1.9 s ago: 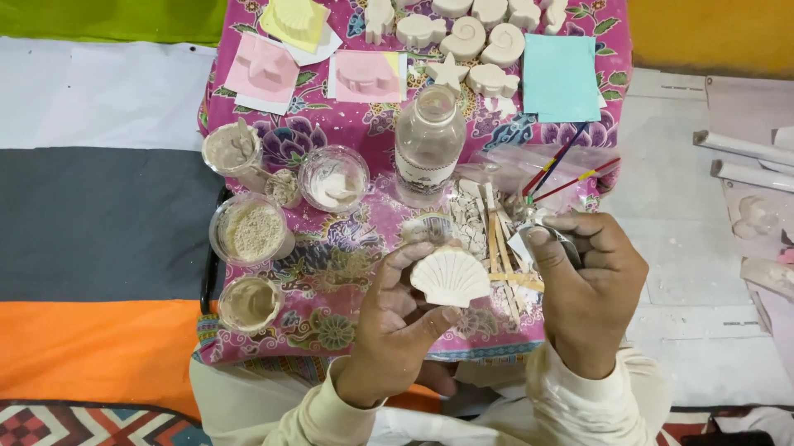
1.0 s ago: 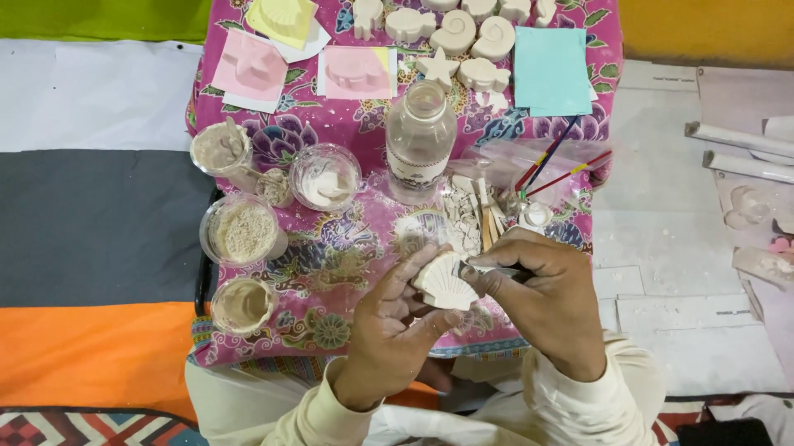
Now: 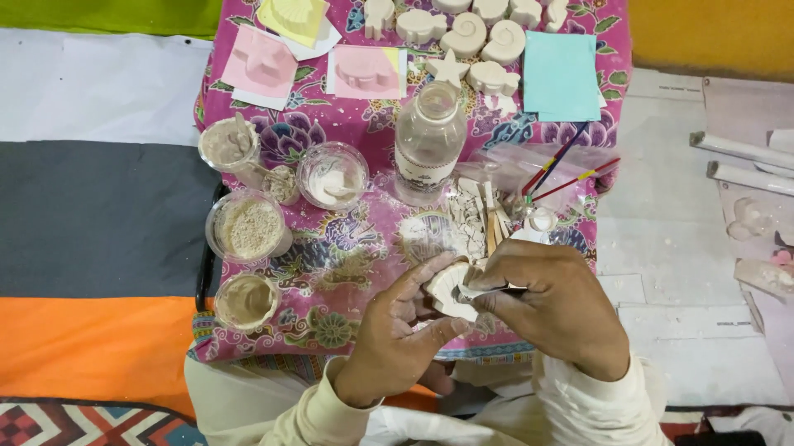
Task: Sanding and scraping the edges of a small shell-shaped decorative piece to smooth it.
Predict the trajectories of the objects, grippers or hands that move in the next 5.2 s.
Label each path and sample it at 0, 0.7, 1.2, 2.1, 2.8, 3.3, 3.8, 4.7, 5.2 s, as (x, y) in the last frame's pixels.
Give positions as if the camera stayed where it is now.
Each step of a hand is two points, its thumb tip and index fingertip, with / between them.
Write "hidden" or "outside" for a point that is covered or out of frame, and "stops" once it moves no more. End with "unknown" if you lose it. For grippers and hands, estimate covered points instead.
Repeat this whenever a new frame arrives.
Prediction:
white plaster scallop shell: (450, 291) (455, 294) (445, 274) (457, 254) (415, 197) (434, 143) (452, 129) (458, 146) (453, 155)
folded gray sandpaper: (484, 291) (474, 281) (481, 258) (593, 216) (539, 232) (511, 182) (507, 180) (496, 193) (489, 194)
left hand: (464, 331)/(457, 259) (466, 334)/(460, 258) (464, 310)/(437, 253) (466, 297)/(435, 230) (385, 220)/(397, 158) (386, 150)/(449, 128) (413, 143)/(460, 115) (420, 162)/(465, 141) (414, 170)/(453, 162)
right hand: (486, 303)/(470, 287) (484, 293)/(472, 279) (485, 265)/(483, 251) (590, 206)/(610, 206) (515, 243)/(525, 218) (480, 184)/(498, 163) (481, 177)/(500, 166) (467, 189)/(486, 174) (460, 194)/(477, 174)

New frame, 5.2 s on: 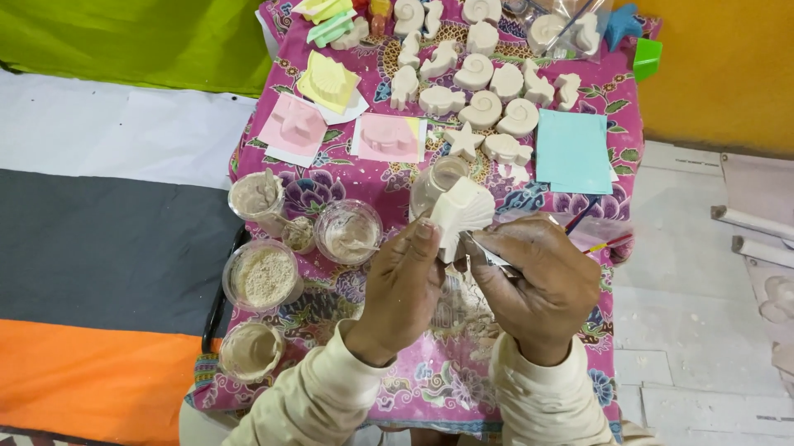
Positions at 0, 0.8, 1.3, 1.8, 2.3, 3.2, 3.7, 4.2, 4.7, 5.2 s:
white plaster scallop shell: (460, 217) (449, 246) (448, 251) (446, 252) (434, 237) (440, 237) (430, 235) (435, 235) (427, 231) (426, 230)
folded gray sandpaper: (491, 254) (524, 246) (487, 276) (468, 277) (476, 249) (467, 237) (478, 247) (476, 275) (454, 237) (443, 234)
left hand: (424, 228)/(460, 222) (415, 255)/(458, 199) (415, 256)/(448, 208) (418, 259)/(450, 215) (404, 244)/(431, 200) (413, 248)/(435, 215) (403, 241)/(422, 187) (408, 250)/(428, 194) (399, 242)/(419, 186) (400, 248)/(424, 194)
right hand: (465, 252)/(480, 236) (504, 256)/(515, 230) (484, 282)/(489, 272) (475, 285)/(474, 279) (490, 247)/(480, 237) (469, 238)/(457, 249) (480, 252)/(476, 230) (469, 290)/(459, 282) (464, 247)/(463, 235) (458, 247)/(452, 250)

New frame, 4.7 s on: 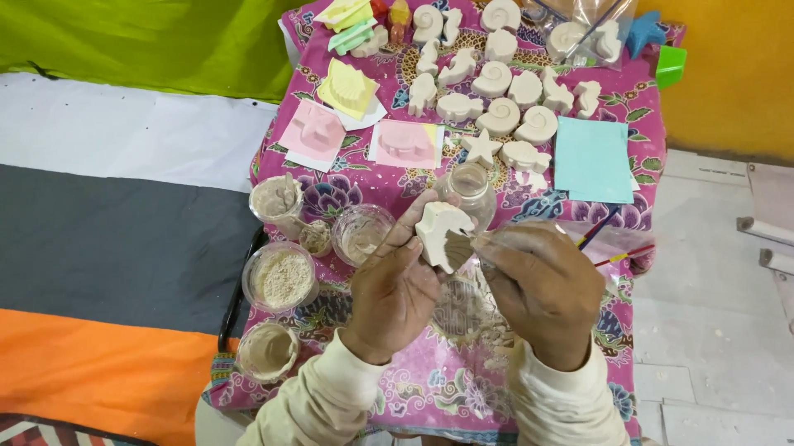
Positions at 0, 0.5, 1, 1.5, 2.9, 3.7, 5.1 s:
white plaster scallop shell: (444, 235) (443, 235) (438, 233) (438, 232) (434, 231) (466, 213) (464, 266)
folded gray sandpaper: (471, 242) (460, 238) (453, 248) (447, 253) (469, 278) (570, 249) (498, 287)
left hand: (416, 245)/(437, 192) (417, 252)/(442, 199) (413, 251)/(437, 197) (410, 251)/(436, 197) (397, 231)/(426, 186) (449, 228)/(435, 195) (475, 304)/(450, 234)
right hand: (481, 253)/(480, 240) (475, 252)/(469, 255) (466, 261)/(456, 260) (459, 266)/(454, 273) (477, 279)/(483, 281) (573, 251)/(581, 236) (505, 294)/(494, 272)

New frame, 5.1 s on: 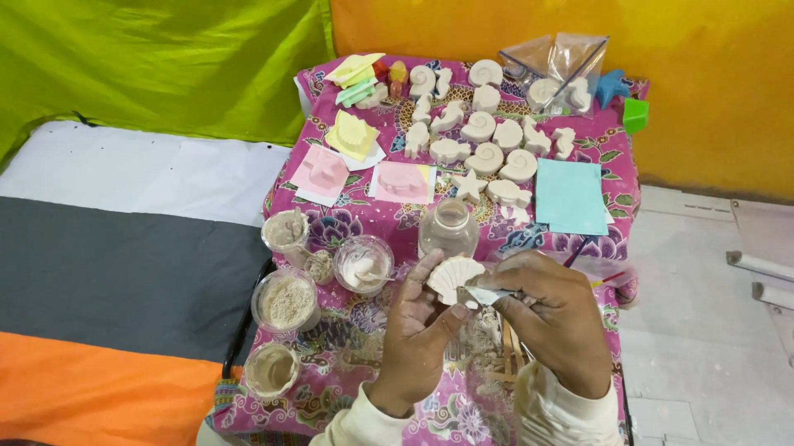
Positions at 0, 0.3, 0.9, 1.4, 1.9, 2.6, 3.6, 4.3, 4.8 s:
white plaster scallop shell: (455, 279) (459, 282) (452, 278) (450, 281) (449, 281) (446, 281) (449, 283) (438, 279) (438, 300)
folded gray sandpaper: (485, 296) (521, 255) (541, 247) (506, 282) (497, 285) (496, 286) (489, 298) (516, 270) (503, 303)
left hand: (465, 312)/(443, 251) (468, 312)/(445, 252) (461, 306)/(437, 253) (465, 317)/(441, 259) (464, 315)/(441, 264) (461, 314)/(436, 264) (467, 321)/(440, 265) (449, 319)/(423, 258) (434, 337)/(418, 252)
right hand: (492, 302)/(481, 281) (509, 260)/(514, 241) (517, 246)/(532, 244) (493, 291)/(492, 270) (487, 297)/(488, 279) (490, 299)/(485, 280) (480, 309)/(471, 294) (503, 284)/(504, 265) (502, 308)/(497, 295)

